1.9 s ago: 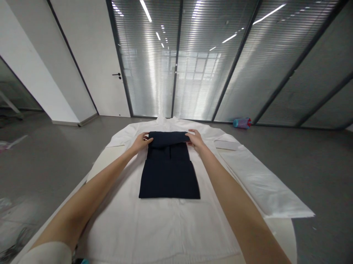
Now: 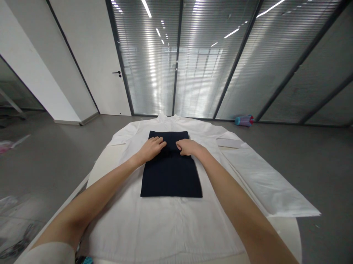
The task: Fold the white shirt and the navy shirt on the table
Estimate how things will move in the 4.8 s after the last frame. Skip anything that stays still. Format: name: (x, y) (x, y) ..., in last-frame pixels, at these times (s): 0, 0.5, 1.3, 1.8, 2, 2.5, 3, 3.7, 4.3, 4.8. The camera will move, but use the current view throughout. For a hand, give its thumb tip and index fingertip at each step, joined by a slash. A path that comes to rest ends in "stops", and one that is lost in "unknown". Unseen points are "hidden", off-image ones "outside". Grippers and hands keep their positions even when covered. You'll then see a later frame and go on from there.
navy shirt: (171, 165) (171, 164) (170, 159) (172, 176) (172, 177) (174, 176) (173, 175) (280, 162) (258, 180) (260, 182)
left hand: (160, 149)/(165, 148) (153, 138)/(150, 140) (156, 150)/(154, 140) (141, 170)/(152, 176) (156, 162)/(165, 163) (172, 189)/(177, 167) (171, 197)/(181, 192) (252, 153)/(263, 157) (268, 192)/(267, 170) (195, 154)/(195, 147)
right hand: (183, 155)/(180, 153) (181, 139)/(186, 140) (185, 141)/(185, 132) (204, 176)/(191, 178) (184, 158)/(175, 153) (181, 163)/(180, 156) (183, 158)/(184, 157) (311, 166)/(315, 159) (262, 164)/(257, 155) (249, 159)/(251, 147)

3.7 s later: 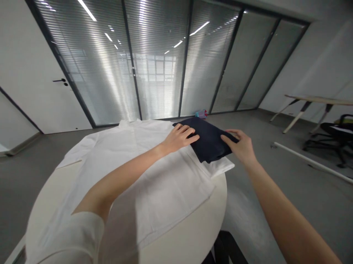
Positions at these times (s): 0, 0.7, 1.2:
navy shirt: (206, 139) (203, 156) (204, 157)
left hand: (188, 137)/(197, 138) (207, 162)/(206, 147) (156, 149)/(156, 144)
right hand: (219, 137)/(223, 132) (202, 143)/(201, 138) (195, 142)/(196, 134)

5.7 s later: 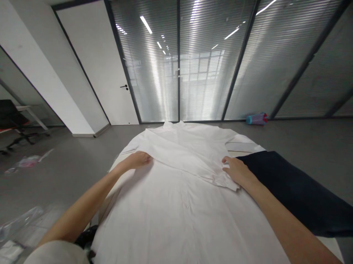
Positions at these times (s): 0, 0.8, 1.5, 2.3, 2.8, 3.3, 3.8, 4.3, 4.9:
white shirt: (181, 187) (184, 182) stops
left hand: (148, 158)/(148, 160) (159, 140)/(155, 135) (175, 162)/(177, 154) (190, 164)/(193, 162) (189, 162)/(186, 164) (179, 142)/(179, 143) (156, 141)/(151, 135) (159, 139)/(154, 134) (168, 146)/(167, 142)
right hand: (224, 167)/(222, 163) (229, 165)/(225, 163) (197, 171)/(197, 158) (218, 171)/(212, 171) (223, 175)/(215, 174) (191, 171)/(195, 159) (195, 174)/(200, 160) (196, 175)/(200, 160) (218, 128)/(219, 127)

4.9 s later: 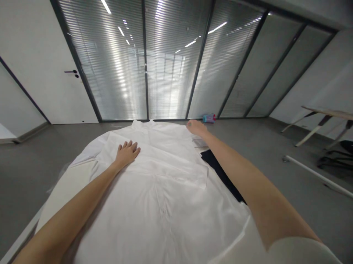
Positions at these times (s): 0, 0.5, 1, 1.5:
left hand: (139, 149)/(138, 144) (139, 149)/(138, 144) (139, 149)/(139, 145) (131, 132)/(138, 137)
right hand: (186, 127)/(187, 126) (201, 133)/(205, 134) (182, 120)/(180, 118) (180, 159)/(174, 161)

